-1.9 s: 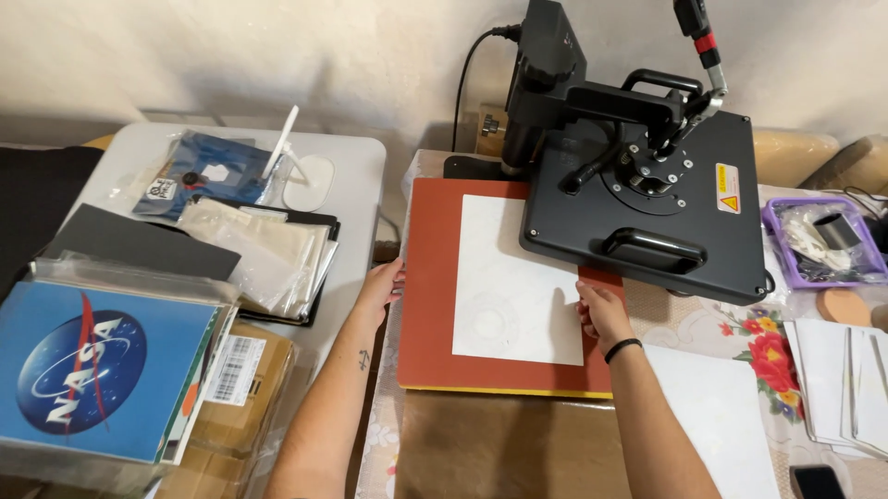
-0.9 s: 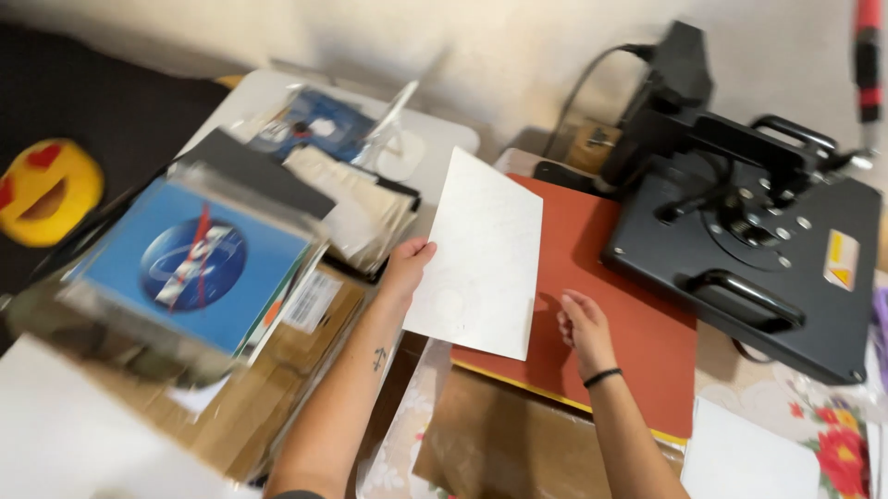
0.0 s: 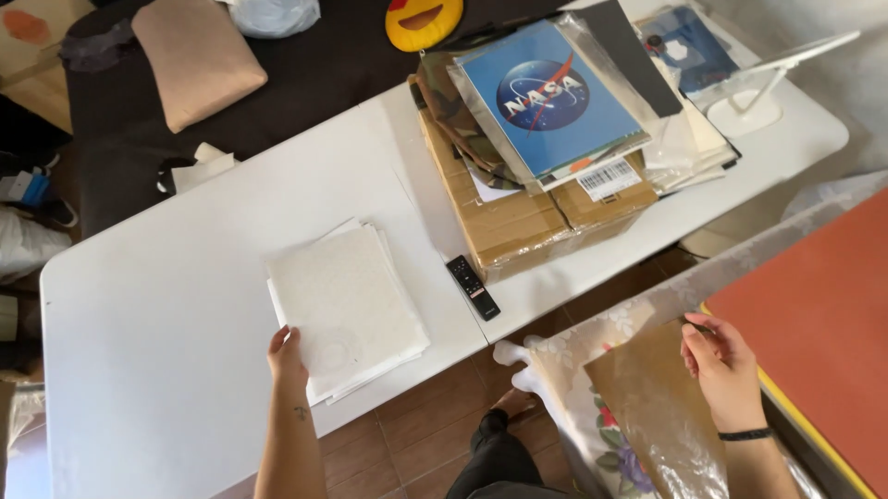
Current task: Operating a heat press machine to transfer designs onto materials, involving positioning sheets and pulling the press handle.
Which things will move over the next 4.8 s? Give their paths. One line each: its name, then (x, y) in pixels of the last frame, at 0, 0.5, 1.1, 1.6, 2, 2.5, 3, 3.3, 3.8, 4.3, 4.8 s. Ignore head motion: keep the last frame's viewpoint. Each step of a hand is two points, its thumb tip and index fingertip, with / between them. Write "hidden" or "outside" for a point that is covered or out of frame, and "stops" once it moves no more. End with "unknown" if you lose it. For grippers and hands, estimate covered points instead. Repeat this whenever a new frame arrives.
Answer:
white paper sheet: (347, 308) (469, 292) (469, 292) (469, 292) (469, 292) (469, 292) (469, 292) hidden hidden hidden hidden
white paper sheet: outside outside outside outside outside outside (808, 455) (745, 334) (857, 339) outside outside
brown teflon sheet: (659, 416) (659, 416) (659, 416) (659, 416) (659, 416) (659, 416) (659, 416) (659, 416) (659, 416) (659, 416) (666, 455)
left hand: (295, 326)/(289, 325) (497, 363)/(500, 344) outside outside outside outside (730, 409)/(737, 398) (699, 296)/(702, 282) (814, 287)/(814, 268) (838, 349)/(857, 308) (548, 418)/(641, 408)
right hand: (688, 329)/(686, 320) outside outside outside outside outside outside (807, 413)/(818, 402) outside outside outside

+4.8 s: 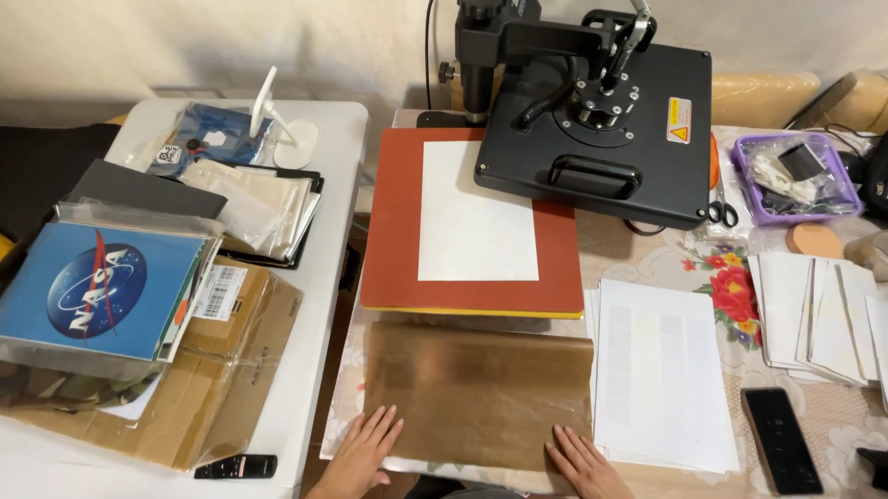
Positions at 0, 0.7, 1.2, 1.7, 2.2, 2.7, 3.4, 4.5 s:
brown teflon sheet: (477, 396) (494, 345) (481, 333) (478, 329) (479, 290) (480, 234) (471, 216) (451, 240)
black heat press upper platen: (597, 128) (597, 128) (597, 128) (597, 128) (597, 128) (597, 128) (597, 128) (585, 170)
left hand: (388, 484)/(403, 419) (376, 287)/(370, 275) (394, 234)/(394, 231) (393, 228)/(397, 231) (394, 180)/(396, 179) (395, 130)/(394, 134) (469, 152)/(462, 130) (578, 220)/(565, 212)
right hand: (548, 494)/(546, 443) (645, 303)/(651, 275) (570, 363)/(587, 346) (559, 420)/(569, 402) (598, 357)/(591, 342) (590, 294)/(596, 290) (596, 288)/(619, 289) (651, 337)/(653, 328)

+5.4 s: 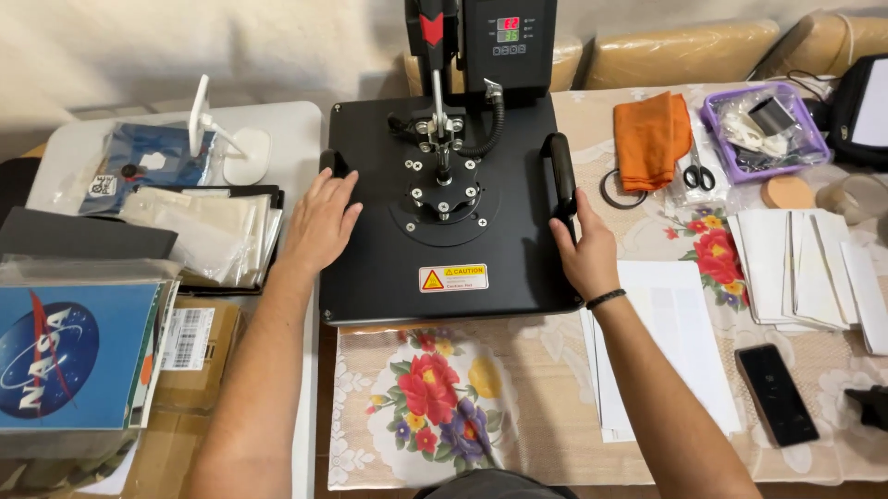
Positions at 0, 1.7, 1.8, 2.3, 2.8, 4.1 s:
red and black press lever handle: (431, 28) (451, 35) (460, 126) (465, 239) (467, 260) (473, 253)
left hand: (353, 204)/(354, 175) (351, 187)/(317, 160) (349, 187)/(318, 160) (351, 194)/(320, 169) (357, 191)/(322, 169) (486, 226)/(455, 239)
right hand: (557, 220)/(581, 187) (367, 123)/(458, 67) (375, 168)/(461, 125) (412, 260)/(453, 256) (413, 303)/(463, 298) (448, 275)/(460, 289)

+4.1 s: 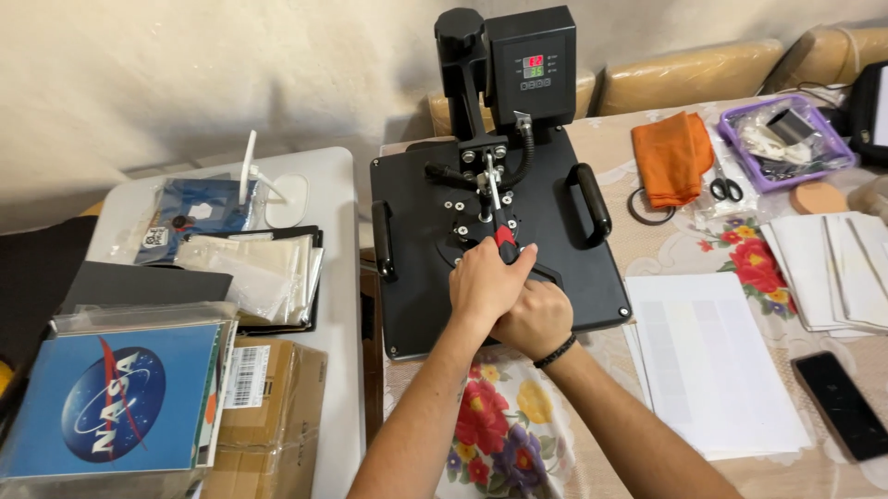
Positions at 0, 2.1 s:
red and black press lever handle: (513, 277) (448, 285)
left hand: (537, 249)/(503, 264) (465, 237)/(434, 256)
right hand: (497, 300)/(509, 312) outside

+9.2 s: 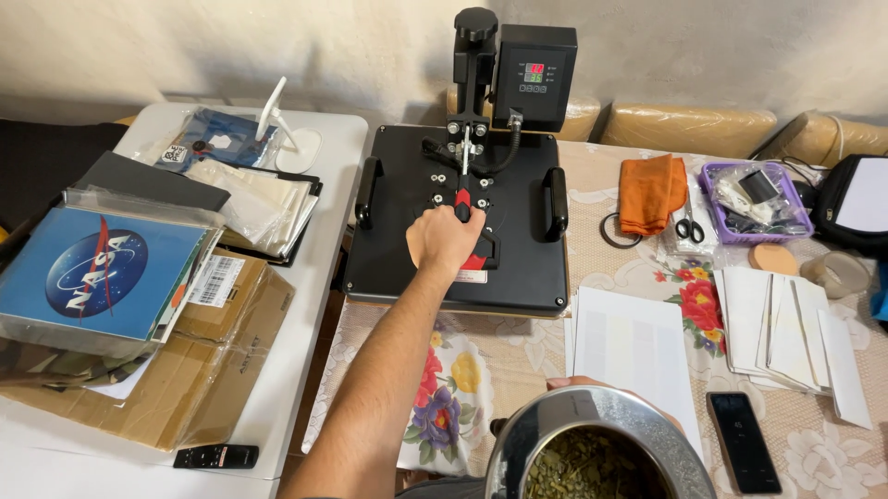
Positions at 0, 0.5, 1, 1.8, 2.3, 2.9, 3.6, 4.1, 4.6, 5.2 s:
red and black press lever handle: (465, 243) (463, 242) (463, 243) (467, 243) (449, 243) (444, 243) (449, 248) (461, 248) (461, 243) (460, 240)
metal mate cup with straw: hidden hidden hidden (707, 409) outside outside hidden hidden hidden hidden
left hand: (476, 212)/(458, 231) (476, 213)/(459, 233) (476, 213)/(460, 233) (479, 213)/(459, 241) (469, 212)/(445, 235) (464, 210)/(440, 235) (469, 211)/(443, 222) (473, 211)/(453, 229) (455, 218)/(454, 229) (453, 221)/(452, 226)

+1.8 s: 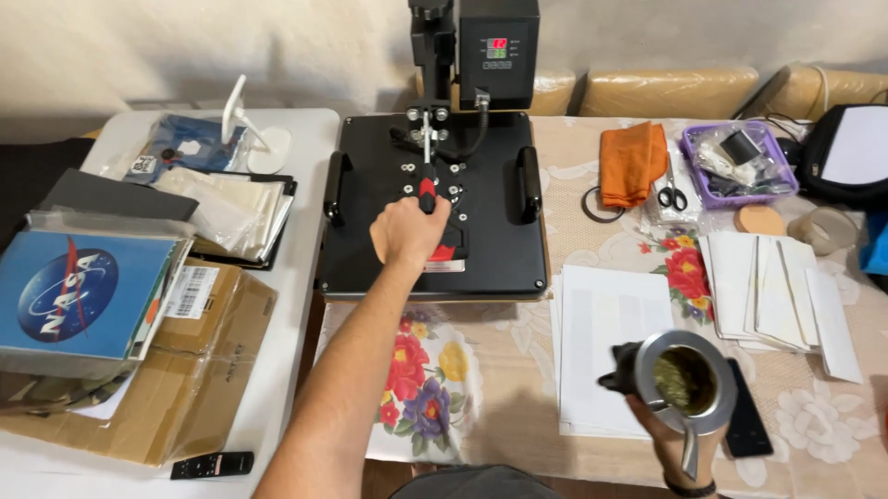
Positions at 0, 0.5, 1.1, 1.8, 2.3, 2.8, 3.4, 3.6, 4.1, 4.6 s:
red and black press lever handle: (431, 233) (415, 234) (410, 235) (416, 239) (425, 238) (426, 233) stops
metal mate cup with straw: (680, 381) outside outside hidden hidden hidden hidden hidden (745, 412) (745, 412)
left hand: (440, 201)/(424, 231) (431, 201)/(411, 226) (426, 199)/(405, 227) (431, 200)/(408, 213) (433, 200)/(417, 219) (416, 208)/(418, 219) stops
right hand: (631, 401)/(696, 364) (838, 409)/outside (839, 407)/outside unknown

